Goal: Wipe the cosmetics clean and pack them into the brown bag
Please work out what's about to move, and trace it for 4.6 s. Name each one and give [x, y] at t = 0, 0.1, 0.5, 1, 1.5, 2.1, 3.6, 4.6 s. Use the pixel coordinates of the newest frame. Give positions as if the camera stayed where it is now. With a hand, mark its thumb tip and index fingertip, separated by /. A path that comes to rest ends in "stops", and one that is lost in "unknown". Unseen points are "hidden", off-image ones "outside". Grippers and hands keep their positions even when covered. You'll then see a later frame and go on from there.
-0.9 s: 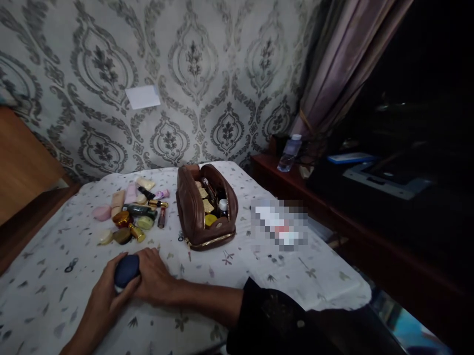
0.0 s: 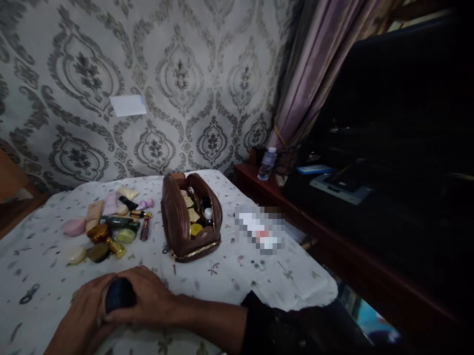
beige jar with dark blue lid: [117, 297] [113, 299] [114, 296] [116, 288] [119, 287] [135, 289] [123, 290] [128, 300]
white wipe: [101, 318] [95, 319] [96, 320] [95, 310] [87, 322] [128, 285] [105, 287] [115, 289]
left hand: [118, 310]/[113, 280] [116, 310]/[110, 280] [116, 309]/[109, 277] [109, 313]/[99, 276] [69, 333]/[92, 316] [137, 291]/[133, 277] [113, 277]/[115, 279] [123, 282]/[119, 287]
right hand: [101, 328]/[111, 282] [102, 327]/[113, 281] [108, 324]/[118, 278] [111, 314]/[120, 276] [116, 311]/[124, 261] [124, 303]/[120, 282] [112, 321]/[119, 282] [111, 328]/[120, 294]

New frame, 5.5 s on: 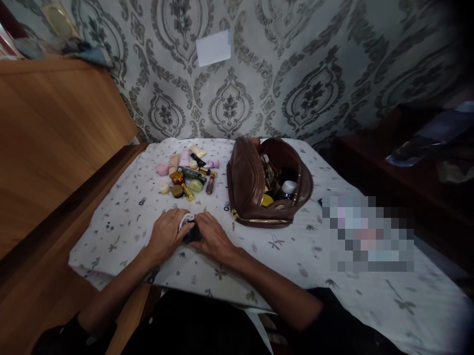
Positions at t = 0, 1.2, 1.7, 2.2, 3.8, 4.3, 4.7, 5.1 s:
beige jar with dark blue lid: [190, 232] [180, 235] [190, 227] [197, 225] hidden hidden hidden hidden
white wipe: [186, 221] [164, 228] [177, 219] [187, 224] hidden [180, 226] stops
left hand: [190, 219]/[189, 218] [169, 216]/[174, 230] [180, 218]/[187, 218] [187, 236]/[195, 228] unknown
right hand: [186, 245]/[188, 227] [179, 253]/[179, 224] [185, 239]/[187, 217] [191, 236]/[188, 217] [254, 151]/[253, 144] [254, 153]/[255, 148] [262, 151]/[257, 150] [232, 132]/[236, 135]

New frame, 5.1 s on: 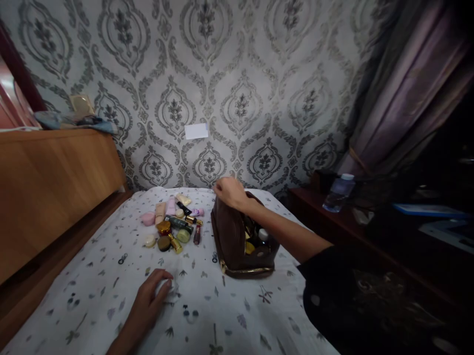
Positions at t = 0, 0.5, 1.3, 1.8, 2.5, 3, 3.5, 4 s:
cream tube with white cap: [184, 200] [184, 200] [181, 198] [177, 194] [166, 281] [171, 286] [159, 281] [157, 290]
white wipe: [167, 287] [167, 286] [169, 282] [171, 280] [149, 271] [164, 278] [142, 282] [140, 281]
right hand: [215, 189]/[218, 191] [187, 218]/[189, 213] [182, 200]/[186, 199] [175, 197]/[179, 196] [170, 289]/[165, 278] [173, 286]/[170, 288] [174, 286]/[166, 282] [167, 304]/[165, 290]

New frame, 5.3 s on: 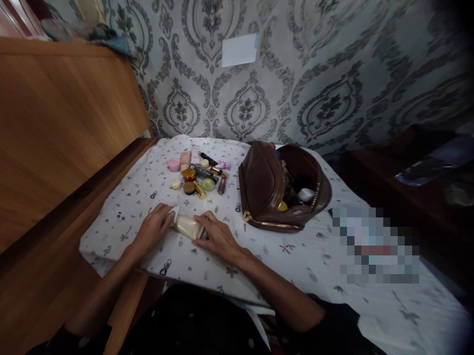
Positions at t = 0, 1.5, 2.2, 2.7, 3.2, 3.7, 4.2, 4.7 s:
cream tube with white cap: [187, 227] [193, 221] [200, 219] [203, 210] [200, 222] [188, 225] stops
white wipe: [174, 214] [182, 207] [188, 200] [192, 211] [194, 221] [176, 217] [172, 223] [173, 228]
left hand: [174, 213]/[177, 214] [182, 203]/[186, 209] [193, 201]/[194, 201] [202, 215]/[200, 209] [196, 228]/[200, 216] [177, 220]/[178, 214] [169, 231]/[175, 219] [166, 235]/[175, 223]
right hand: [194, 242]/[191, 218] [191, 236]/[195, 220] [192, 233]/[201, 224] [194, 234]/[200, 203] [201, 223]/[199, 216] [201, 222]/[200, 219] [199, 228]/[196, 219] [198, 228]/[197, 221]

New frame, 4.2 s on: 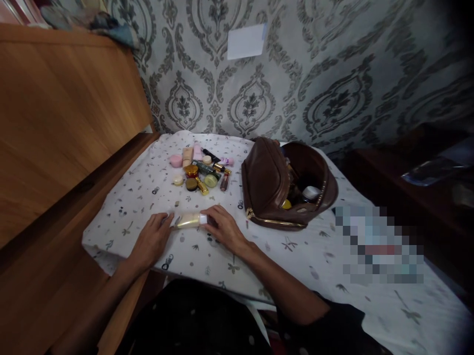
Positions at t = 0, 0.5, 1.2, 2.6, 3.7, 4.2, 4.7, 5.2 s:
cream tube with white cap: [190, 220] [190, 220] [196, 219] hidden [197, 211] [205, 209] [355, 206] outside
white wipe: [174, 219] [175, 224] [190, 217] [204, 220] [184, 208] [182, 209] [246, 203] [272, 195]
left hand: [170, 227]/[177, 215] [167, 231]/[177, 219] [186, 222]/[193, 210] [198, 227]/[205, 212] [176, 213]/[186, 199] [188, 212]/[185, 210] [260, 194]/[244, 202] [274, 181]/[284, 177]
right hand: [201, 224]/[198, 216] [200, 225]/[199, 217] [200, 224]/[202, 217] [205, 225]/[204, 218] [205, 221]/[202, 206] [213, 207]/[211, 206] [390, 211]/[379, 201] outside

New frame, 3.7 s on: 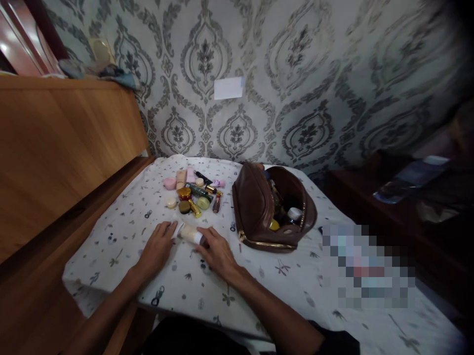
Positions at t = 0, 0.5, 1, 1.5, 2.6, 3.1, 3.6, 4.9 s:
cream tube with white cap: [190, 235] [198, 233] [324, 228] outside [289, 182] hidden hidden hidden
white wipe: [177, 231] [175, 232] [235, 226] [259, 217] stops
left hand: [169, 237]/[179, 222] [180, 236]/[178, 234] [246, 218]/[233, 225] [260, 204]/[268, 200] [258, 206]/[268, 201] stops
right hand: [198, 245]/[195, 229] [205, 230]/[203, 229] [349, 233]/[342, 224] outside [290, 189]/[284, 181] [266, 173]/[258, 169] [261, 176]/[256, 169] [262, 174]/[258, 166]

